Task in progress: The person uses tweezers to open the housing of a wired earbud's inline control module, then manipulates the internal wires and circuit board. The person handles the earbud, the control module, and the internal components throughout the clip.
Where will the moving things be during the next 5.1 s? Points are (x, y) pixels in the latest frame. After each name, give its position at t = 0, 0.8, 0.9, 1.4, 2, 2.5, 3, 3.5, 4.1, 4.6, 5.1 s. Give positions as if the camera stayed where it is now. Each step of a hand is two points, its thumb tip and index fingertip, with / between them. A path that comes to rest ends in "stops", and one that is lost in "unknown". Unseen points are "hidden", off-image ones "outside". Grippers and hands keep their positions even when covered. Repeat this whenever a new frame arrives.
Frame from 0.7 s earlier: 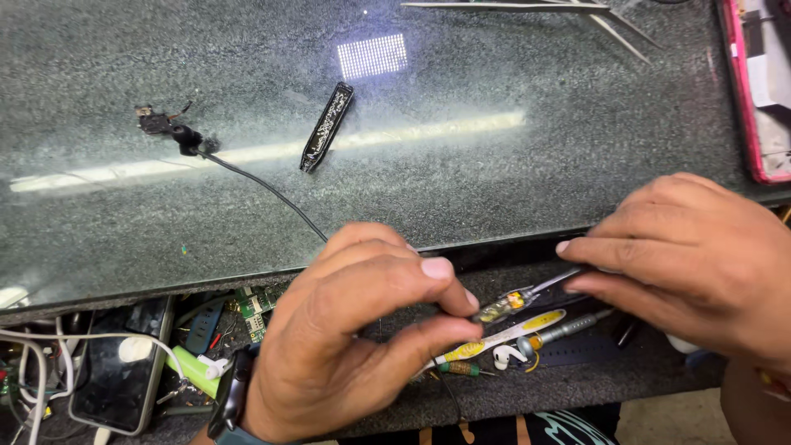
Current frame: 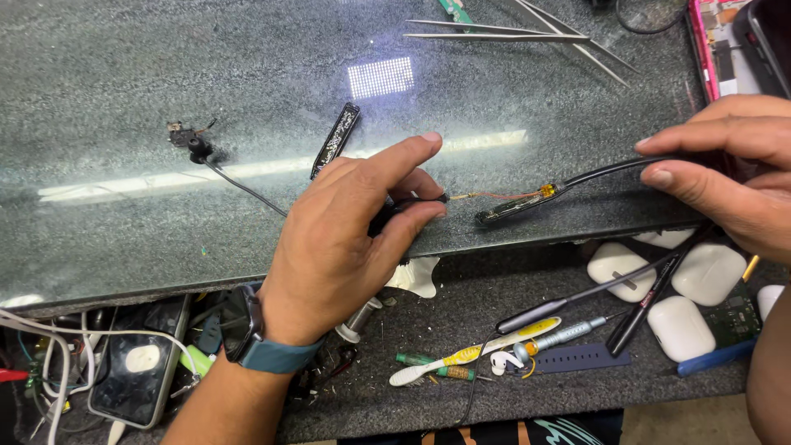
black neckband earphones with opened control module: (531, 200) (533, 247) (531, 251) (483, 253) (483, 258) (510, 254) (527, 190) (494, 219) (489, 241) (501, 241) (504, 249)
left hand: (438, 214)/(426, 143) (448, 216)/(457, 143) (446, 218)/(457, 147) (450, 228)/(463, 157) (444, 230)/(457, 159) (436, 236)/(438, 162) (424, 201)/(410, 134) (411, 196)/(410, 138) (412, 198)/(414, 135) (413, 196)/(414, 130) (421, 197)/(412, 136)
right hand: (652, 176)/(648, 150) (652, 259)/(643, 214) (651, 262)/(639, 218) (647, 286)/(654, 236) (607, 265)/(621, 222) (674, 261)/(677, 235) (689, 136)/(699, 117) (685, 233)/(702, 190) (631, 377)/(647, 351) (635, 283)/(665, 278) (707, 240)/(721, 234)

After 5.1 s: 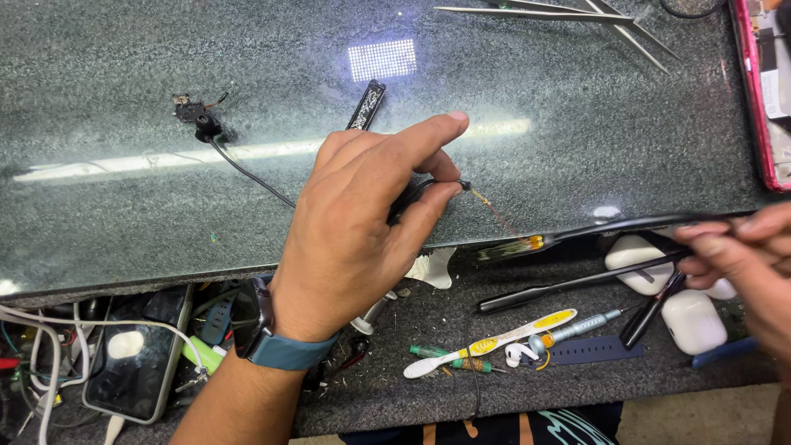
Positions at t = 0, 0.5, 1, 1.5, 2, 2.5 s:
black neckband earphones with opened control module: (522, 246) (561, 177) (541, 209) stops
right hand: (720, 239)/(733, 233) (743, 119)/(738, 112) (710, 137)/(736, 115) (706, 163)/(742, 128) (628, 398)/(619, 376) (543, 424)/(536, 398)

